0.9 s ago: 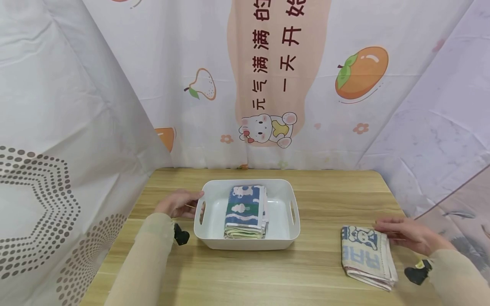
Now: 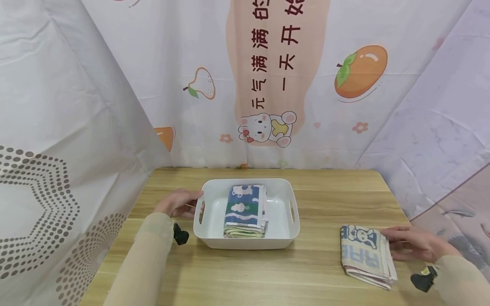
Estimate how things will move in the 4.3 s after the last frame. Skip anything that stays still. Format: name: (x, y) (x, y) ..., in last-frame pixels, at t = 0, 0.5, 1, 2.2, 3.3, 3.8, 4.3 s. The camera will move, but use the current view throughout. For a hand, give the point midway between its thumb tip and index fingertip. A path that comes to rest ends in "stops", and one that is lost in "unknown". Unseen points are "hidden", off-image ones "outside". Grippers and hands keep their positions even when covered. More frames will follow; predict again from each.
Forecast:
folded cream towel with blue rabbit print: (367, 256) (367, 256) (367, 255) (364, 254) (361, 253) (360, 252) (357, 250)
right hand: (386, 236) (384, 239) (383, 240) (380, 243) (378, 246) (376, 244) (375, 239)

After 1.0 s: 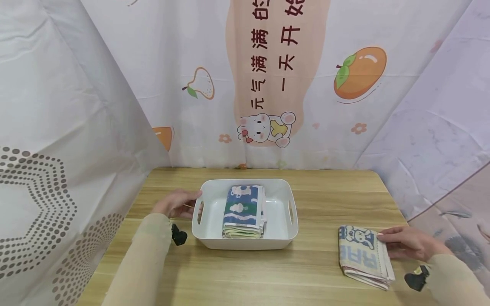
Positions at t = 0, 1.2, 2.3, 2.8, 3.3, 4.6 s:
folded cream towel with blue rabbit print: (365, 256) (363, 255) (360, 253) (359, 253) (356, 251) (349, 234)
right hand: (381, 241) (378, 244) (376, 247) (374, 244) (373, 240) (368, 220)

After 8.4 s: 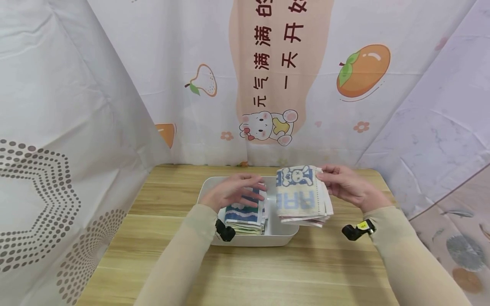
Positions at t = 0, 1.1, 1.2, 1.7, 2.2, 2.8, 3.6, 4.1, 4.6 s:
folded cream towel with blue rabbit print: (303, 196) (291, 195) (290, 195) (286, 195) (280, 195) (272, 192) (256, 195) (251, 199) (246, 203)
left hand: (260, 181) (269, 188) (269, 189) (269, 190) (265, 187) (259, 181) (242, 180) (237, 184) (233, 189)
right hand: (316, 177) (303, 176) (302, 176) (300, 178) (295, 177) (287, 179) (270, 187) (264, 189) (261, 195)

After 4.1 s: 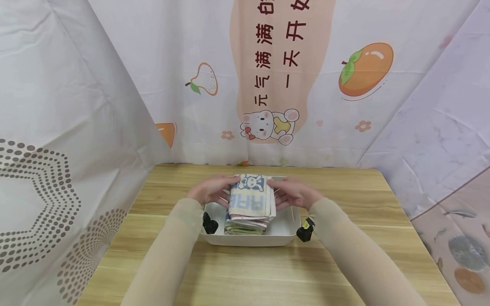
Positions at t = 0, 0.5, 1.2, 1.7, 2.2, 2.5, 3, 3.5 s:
folded cream towel with blue rabbit print: (252, 199) (247, 203) (247, 205) stops
left hand: (238, 183) (234, 189) (234, 193) (234, 197) (234, 199) (235, 199) (234, 196) (230, 190)
right hand: (266, 189) (262, 195) (261, 198) (261, 201) (261, 202) (261, 203) (261, 201) (266, 196)

